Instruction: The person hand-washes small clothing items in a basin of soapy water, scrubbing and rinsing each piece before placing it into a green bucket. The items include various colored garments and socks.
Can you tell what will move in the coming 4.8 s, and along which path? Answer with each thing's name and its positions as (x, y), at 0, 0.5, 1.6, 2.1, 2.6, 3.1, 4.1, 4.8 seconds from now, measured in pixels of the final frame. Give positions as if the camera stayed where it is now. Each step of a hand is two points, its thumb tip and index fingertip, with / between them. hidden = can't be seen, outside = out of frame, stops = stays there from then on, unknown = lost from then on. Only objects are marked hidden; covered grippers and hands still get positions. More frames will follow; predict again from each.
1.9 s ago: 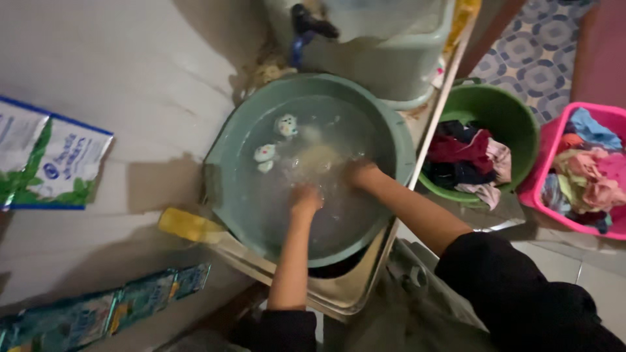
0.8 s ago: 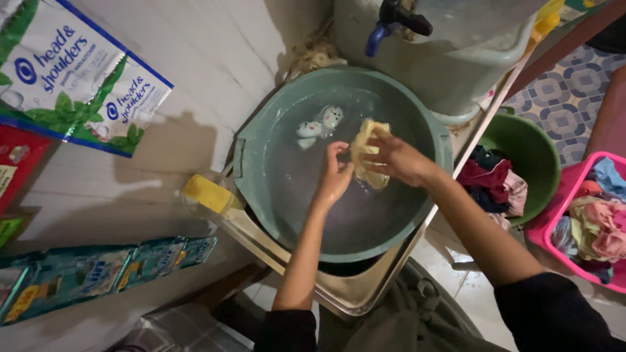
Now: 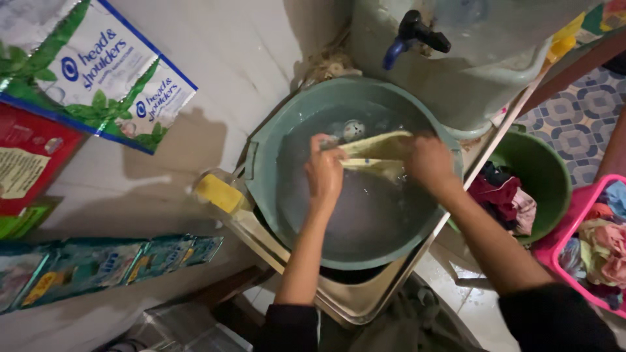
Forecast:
pale yellow garment: (377, 154) (364, 155) (351, 167) (365, 163) (385, 168) (389, 141) (426, 132) outside
left hand: (334, 156)/(343, 151) (366, 159)/(359, 145) (335, 157)/(350, 156) (343, 156)/(358, 160) (376, 169)/(378, 150) (393, 164)/(383, 136) (416, 145)/(411, 134) (584, 233)/(613, 206)
right hand: (415, 154)/(412, 148) (359, 168)/(364, 136) (349, 158)/(354, 155) (366, 173)/(361, 160) (383, 148)/(369, 139) (391, 108)/(379, 127) (435, 107)/(427, 120) outside

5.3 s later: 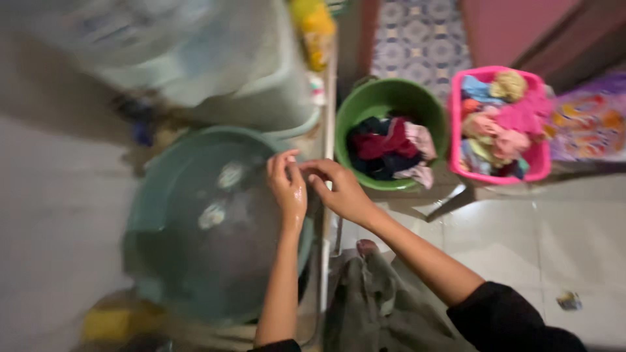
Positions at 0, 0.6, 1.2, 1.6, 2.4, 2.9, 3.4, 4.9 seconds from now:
mint baby sock with animal face: (212, 216) (217, 213) (222, 211) (264, 198) (244, 207) (241, 199) (292, 185) (492, 102)
mint baby sock with animal face: (230, 176) (240, 193) (251, 210) (263, 187) (246, 204) (241, 197) (293, 173) (495, 98)
left hand: (293, 157)/(295, 151) (269, 238)/(259, 227) (223, 217)/(217, 201) (263, 215)/(255, 196) (231, 198)/(249, 184) (232, 192)/(249, 183) (270, 174)/(255, 158) (392, 186)/(391, 182)
right hand: (316, 181)/(307, 168) (262, 202)/(253, 193) (242, 206)/(237, 203) (256, 196)/(258, 193) (219, 206)/(227, 205) (221, 202)/(227, 199) (287, 174)/(294, 152) (483, 110)/(495, 90)

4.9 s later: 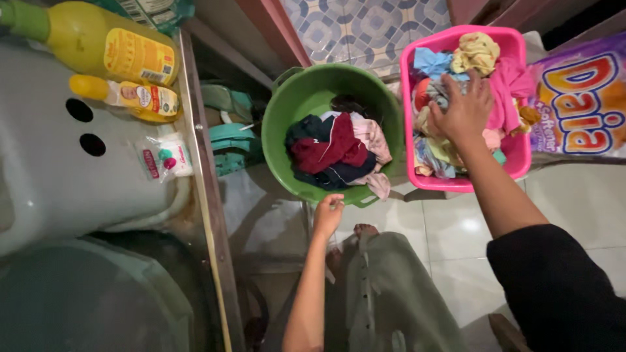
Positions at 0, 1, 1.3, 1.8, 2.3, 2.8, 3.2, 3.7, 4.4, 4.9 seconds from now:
mint baby sock with animal face: (448, 86) (435, 89) stops
maroon garment with white trim: (330, 149) (330, 149) (331, 154) (325, 184) (225, 269) (128, 321) stops
navy garment with white trim: (344, 173) (344, 173) (344, 173) (344, 173) (344, 173) (344, 173) (344, 173) (362, 167) (290, 258) (106, 322)
left hand: (342, 204)/(341, 197) (331, 211)/(330, 204) (326, 209)/(324, 202) (315, 186)/(317, 169) (176, 294)/(174, 271) (144, 350)/(126, 338) (305, 277)/(301, 261) (320, 238)/(317, 225) (239, 270)/(247, 244) outside
right hand: (434, 106)/(446, 78) (363, 150)/(359, 124) (333, 171)/(335, 161) (343, 196)/(350, 176) (226, 274)/(224, 246) (167, 329)/(149, 311) (321, 219)/(318, 203) (350, 182)/(352, 181) (306, 253)/(304, 221) (114, 330)/(102, 284)

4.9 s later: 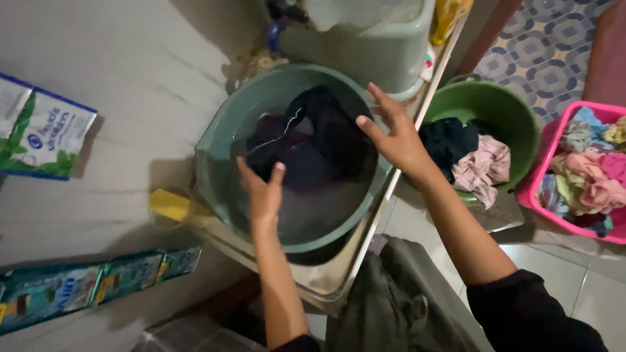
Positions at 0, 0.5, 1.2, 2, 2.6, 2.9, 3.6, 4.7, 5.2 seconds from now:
dark green garment: (450, 142) (450, 142) (439, 143) (477, 160) (321, 156) (321, 156) (321, 156) (321, 156) hidden
dark teal-black underwear: hidden hidden hidden (443, 139) (443, 139) (443, 139) (429, 153) (421, 161) (306, 156)
left hand: (278, 166)/(238, 157) (452, 170)/(453, 162) (423, 192)/(422, 188) (472, 166)/(466, 150) (293, 170)/(274, 160) (428, 174)/(433, 159) (422, 198)/(421, 194) (377, 150)/(374, 178) (297, 164)/(259, 147)
right hand: (360, 121)/(365, 90) (429, 180)/(432, 170) (451, 151)/(452, 150) (490, 161)/(481, 160) (366, 136)/(367, 119) (411, 176)/(414, 163) (441, 193)/(439, 191) (466, 155)/(456, 163) (322, 153)/(318, 110)

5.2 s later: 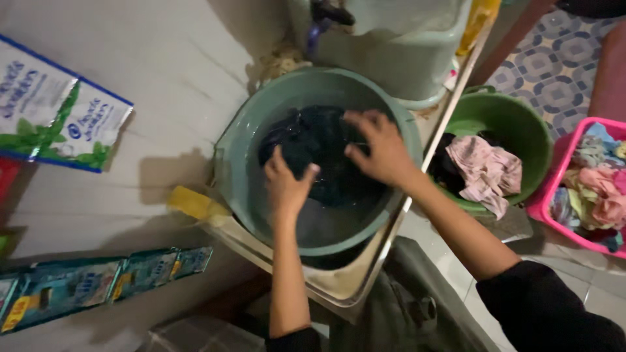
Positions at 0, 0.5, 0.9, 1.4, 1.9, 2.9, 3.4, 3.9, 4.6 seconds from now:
dark teal-black underwear: (328, 156) (332, 161) (325, 146) (344, 140) (367, 126) stops
pink floral bra: (485, 171) (485, 171) (485, 171) (485, 171) (485, 171) (466, 176) (424, 184) (434, 176) (433, 178)
lavender bra: (510, 133) (510, 133) (510, 133) (510, 133) (510, 133) (510, 133) (496, 150) (516, 158) (503, 154)
black bra: (445, 164) (445, 164) (445, 164) (445, 164) (445, 164) (445, 164) (445, 164) (445, 164) (485, 130)
left hand: (316, 164)/(278, 145) (328, 177)/(313, 144) (316, 160)/(304, 142) (339, 148)/(329, 121) (440, 133)/(442, 114) (465, 182)/(449, 179) (419, 184)/(414, 182) (431, 178)/(424, 174) (433, 180)/(427, 177)
right hand: (343, 155)/(344, 112) (348, 181)/(340, 144) (342, 151)/(336, 131) (350, 141)/(341, 116) (438, 148)/(443, 132) (469, 201)/(469, 193) (483, 184)/(490, 170) (548, 175)/(538, 170) (475, 160)/(476, 165)

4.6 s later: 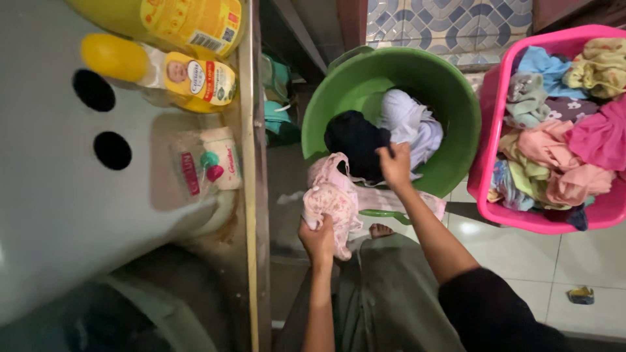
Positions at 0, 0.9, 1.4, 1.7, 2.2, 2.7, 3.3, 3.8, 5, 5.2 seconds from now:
pink floral bra: (333, 200) (302, 219) (287, 327) (147, 350) (150, 326) (135, 316) (150, 313) stops
lavender bra: (411, 129) (346, 199) (216, 221) (36, 300) (106, 306) (77, 296) (141, 250) (44, 330) stops
black bra: (356, 144) (335, 334) outside outside outside outside (207, 276) (166, 342) (97, 319) (97, 319)
brown garment: hidden (373, 151) (373, 151) (373, 151) (373, 151) (373, 151) (373, 151) (373, 151) (354, 156) (358, 160)
left hand: (326, 214)/(320, 209) (311, 249)/(311, 224) (165, 350)/(180, 303) outside/(93, 327) (136, 340)/(100, 339) (183, 295)/(143, 270) (185, 268)/(170, 251) (139, 309)/(130, 296) (343, 233)/(341, 218) (336, 236)/(334, 223)
right hand: (380, 150)/(385, 151) (397, 251)/(396, 228) (313, 274)/(293, 245) outside/(57, 338) (158, 342)/(125, 323) (114, 327)/(88, 318) (188, 245)/(167, 229) (158, 295)/(144, 273) (350, 201)/(351, 189) (355, 199)/(360, 182)

